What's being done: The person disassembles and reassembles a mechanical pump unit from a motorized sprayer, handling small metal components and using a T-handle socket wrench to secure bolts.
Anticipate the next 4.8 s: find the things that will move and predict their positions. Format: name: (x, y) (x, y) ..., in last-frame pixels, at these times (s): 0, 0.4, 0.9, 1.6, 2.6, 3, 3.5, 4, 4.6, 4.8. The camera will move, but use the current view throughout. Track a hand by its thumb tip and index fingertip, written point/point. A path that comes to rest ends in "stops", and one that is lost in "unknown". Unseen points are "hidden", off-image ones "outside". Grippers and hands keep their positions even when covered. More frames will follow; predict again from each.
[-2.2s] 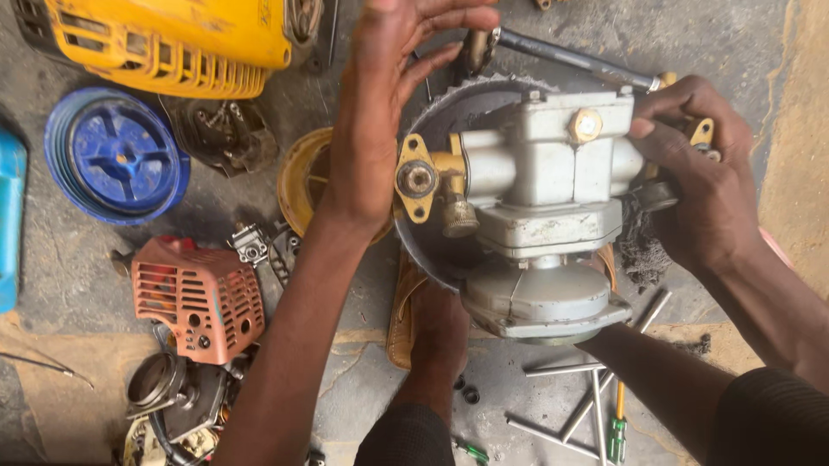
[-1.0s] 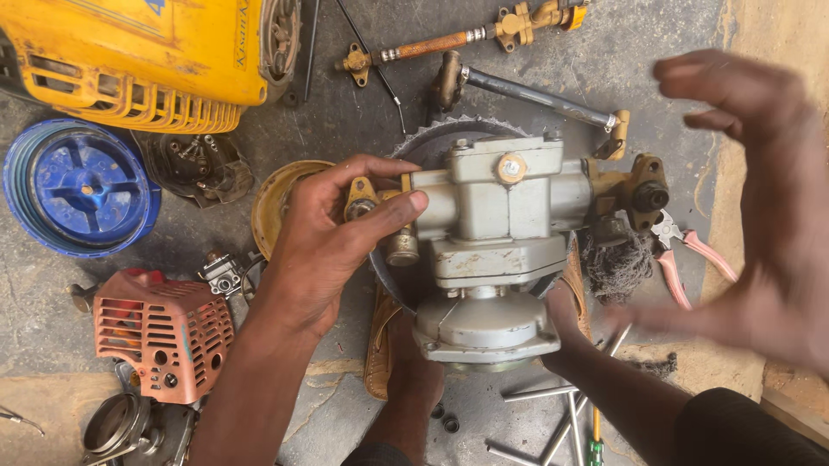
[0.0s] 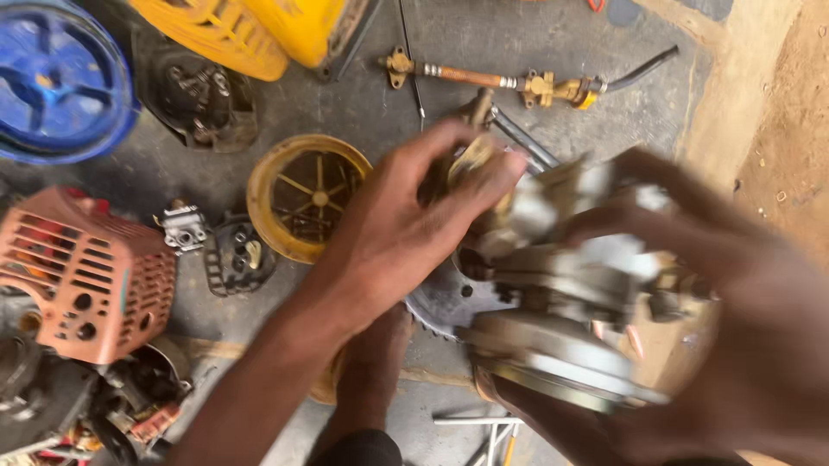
grey metal pump unit with brass fittings: (570, 278) (758, 164) (693, 237) (723, 220) (663, 252) (641, 253) (621, 250) (598, 274) (558, 266) (554, 268)
manifold pipe with brass elbows and black hose: (522, 137) (522, 137) (522, 137) (534, 67) (487, 236) (484, 235) (464, 240) (437, 247) (405, 243) (413, 251)
left hand: (522, 169)/(508, 171) (462, 84)/(460, 68) (430, 123)/(504, 123) (430, 99)/(469, 56) (464, 302)/(456, 209) (483, 276)/(462, 236) (497, 267)/(462, 218) (477, 281)/(438, 197) (450, 269)/(428, 172) (460, 267)/(437, 158)
right hand: (569, 379)/(528, 223) (698, 244)/(712, 136) (680, 276)/(699, 206) (629, 248)/(644, 205) (607, 191)/(606, 176) (651, 348)/(686, 201) (574, 330)/(637, 193) (542, 387)/(604, 263) (589, 386)/(550, 244) (586, 389)/(544, 248)

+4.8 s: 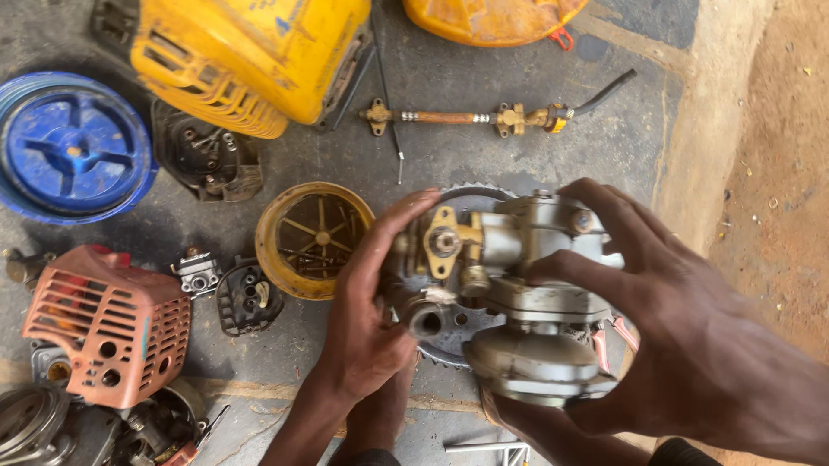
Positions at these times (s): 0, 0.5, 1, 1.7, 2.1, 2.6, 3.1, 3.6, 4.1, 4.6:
grey metal pump unit with brass fittings: (544, 293) (529, 311) (534, 322) (500, 312) (472, 313) (461, 319) (459, 317) (435, 316) stops
manifold pipe with brass elbows and black hose: (408, 287) (411, 310) (418, 315) (384, 300) (368, 304) (357, 316) (613, 265) (595, 271) (579, 271) (577, 270)
left hand: (452, 298)/(425, 200) (453, 305)/(425, 216) (455, 295)/(440, 232) (413, 269)/(407, 219) (383, 271)/(391, 223) (380, 278)/(369, 227) (615, 330)/(643, 264) (568, 281)/(553, 263) (570, 276)/(557, 265) (575, 261)/(568, 256)
right hand: (585, 407)/(532, 274) (553, 426)/(519, 292) (567, 446)/(534, 306) (527, 435)/(489, 302) (517, 429)/(495, 282) (592, 336)/(614, 239) (593, 332)/(603, 248) (581, 318)/(586, 262) (579, 334)/(593, 272) (584, 334)/(598, 272)

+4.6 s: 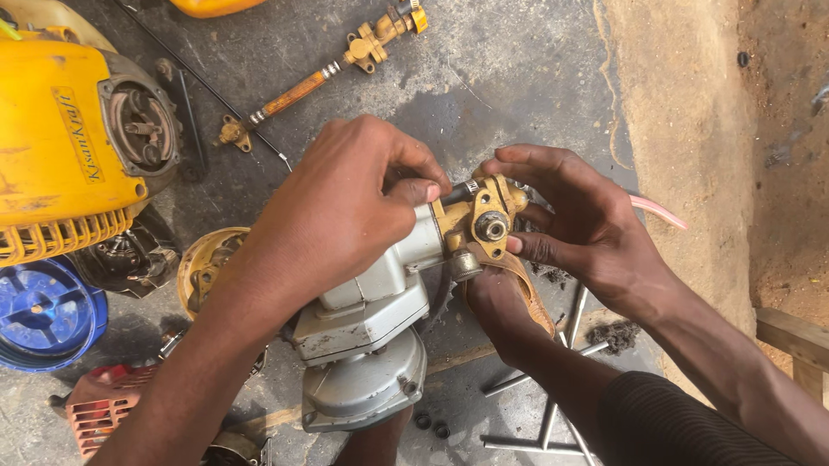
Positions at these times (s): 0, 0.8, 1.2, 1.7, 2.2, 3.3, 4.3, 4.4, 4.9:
grey metal pump unit with brass fittings: (360, 304) (356, 282) (438, 255) (438, 255) (438, 255) (348, 304) (324, 277) (324, 279) (324, 284)
manifold pipe with brass elbows and black hose: (456, 193) (215, 353) stops
long steel bolt: hidden hidden hidden hidden hidden (555, 206) (524, 225) (529, 225) (532, 225)
left hand: (437, 190)/(439, 183) (436, 265)/(443, 194) (334, 237)/(332, 170) (245, 307)/(259, 291) (210, 323)/(212, 315) (516, 240)/(487, 171) (474, 256)/(501, 165) (464, 239)/(490, 173) (476, 218)/(500, 171)
right hand: (515, 252)/(503, 173) (481, 283)/(475, 283) (472, 256)/(473, 242) (493, 274)/(493, 264) (481, 279)/(481, 270) (594, 200)/(590, 184) (559, 213)/(546, 218) (563, 219)/(545, 225) (554, 222)/(529, 222)

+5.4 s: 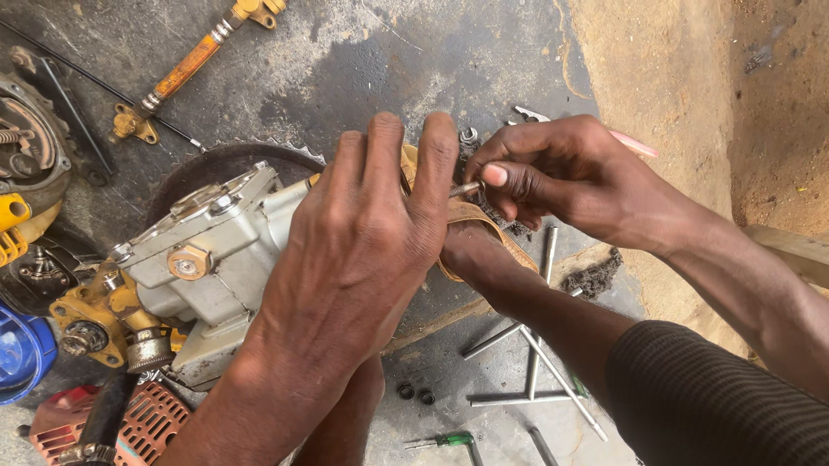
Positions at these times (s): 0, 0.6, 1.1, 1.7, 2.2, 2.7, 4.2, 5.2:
grey metal pump unit with brass fittings: (227, 285) (218, 288) (272, 318) (360, 260) (419, 183) (416, 186) (332, 285) (293, 299)
left hand: (413, 194)/(427, 110) (421, 195)/(429, 139) (441, 204)/(406, 164) (490, 138)/(462, 104) (557, 64)/(543, 24) (546, 73)/(548, 21) (459, 163)/(409, 149) (376, 199)/(412, 131)
right hand: (492, 183)/(470, 190) (458, 195)/(446, 198) (497, 187)/(478, 166) (449, 233)/(449, 234) (476, 184)/(469, 192) (537, 128)/(532, 160) (479, 169)/(473, 178) (455, 168)/(485, 213)

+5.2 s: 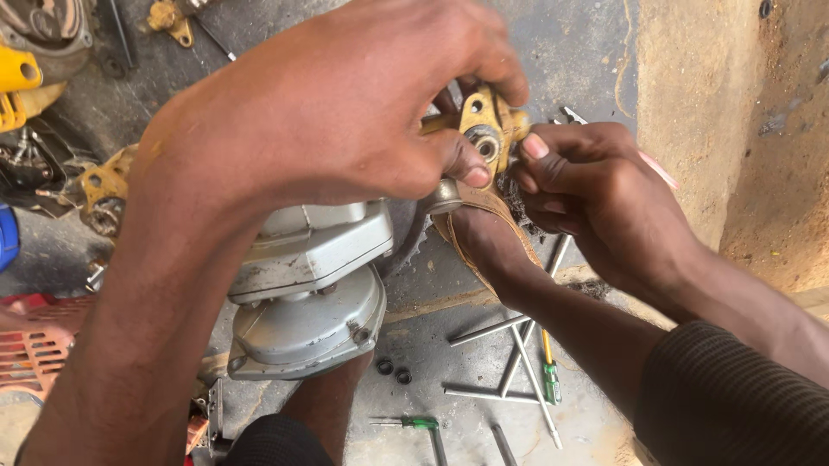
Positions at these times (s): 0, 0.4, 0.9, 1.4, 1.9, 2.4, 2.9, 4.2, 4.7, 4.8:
grey metal pump unit with brass fittings: (311, 246) (314, 246) (325, 246) (326, 250) (338, 243) (426, 185) (458, 148) (312, 204) stops
long steel bolt: hidden hidden hidden hidden hidden hidden hidden hidden (475, 214) (572, 162)
left hand: (447, 152)/(501, 91) (457, 157)/(494, 93) (469, 153)/(500, 89) (468, 148)/(507, 81) (493, 155)/(504, 76) (582, 91)/(593, 37) (600, 56)/(601, 31) (235, 173)/(228, 180) (429, 244)/(425, 193) (519, 224)/(493, 193)
right hand: (520, 144)/(535, 197) (520, 150)/(527, 189) (526, 139)/(523, 166) (520, 149)/(519, 159) (545, 143)/(541, 187) (580, 131)/(581, 122) (604, 122)/(585, 133) (661, 106)/(638, 134) (593, 221)/(592, 139) (632, 153)/(638, 115)

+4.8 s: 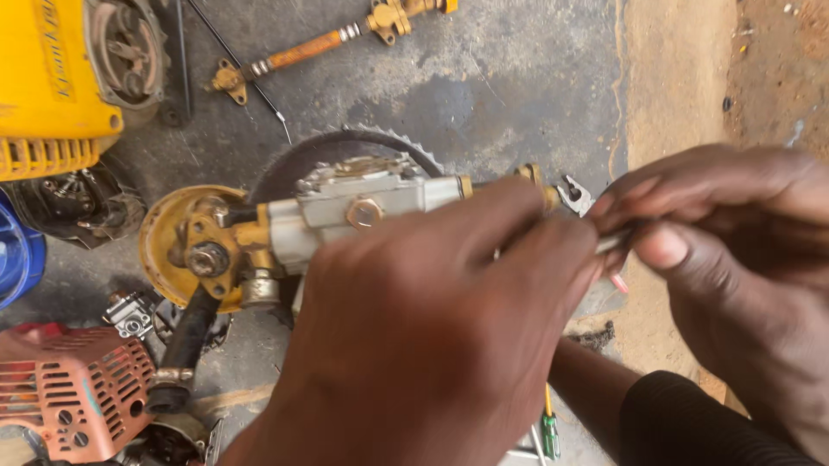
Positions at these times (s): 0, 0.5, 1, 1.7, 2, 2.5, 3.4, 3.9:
grey metal pump unit with brass fittings: (369, 239) (369, 239) (364, 273) (355, 275) stops
long steel bolt: (609, 242) (561, 172) (552, 158) (565, 169) (564, 169) (556, 168) (573, 167) (547, 174)
left hand: (571, 288)/(548, 263) (425, 171)/(410, 161) (535, 253)/(508, 130) (509, 251)/(497, 183) (514, 250)/(500, 182) (519, 248)/(506, 177) (518, 249)/(501, 175) (502, 255)/(484, 189)
right hand: (653, 238)/(655, 209) (613, 164)/(619, 159) (588, 145)/(591, 137) (605, 183)/(601, 154) (609, 164)/(606, 158) (587, 167)/(584, 153) (622, 169)/(624, 159) (572, 160)/(561, 180)

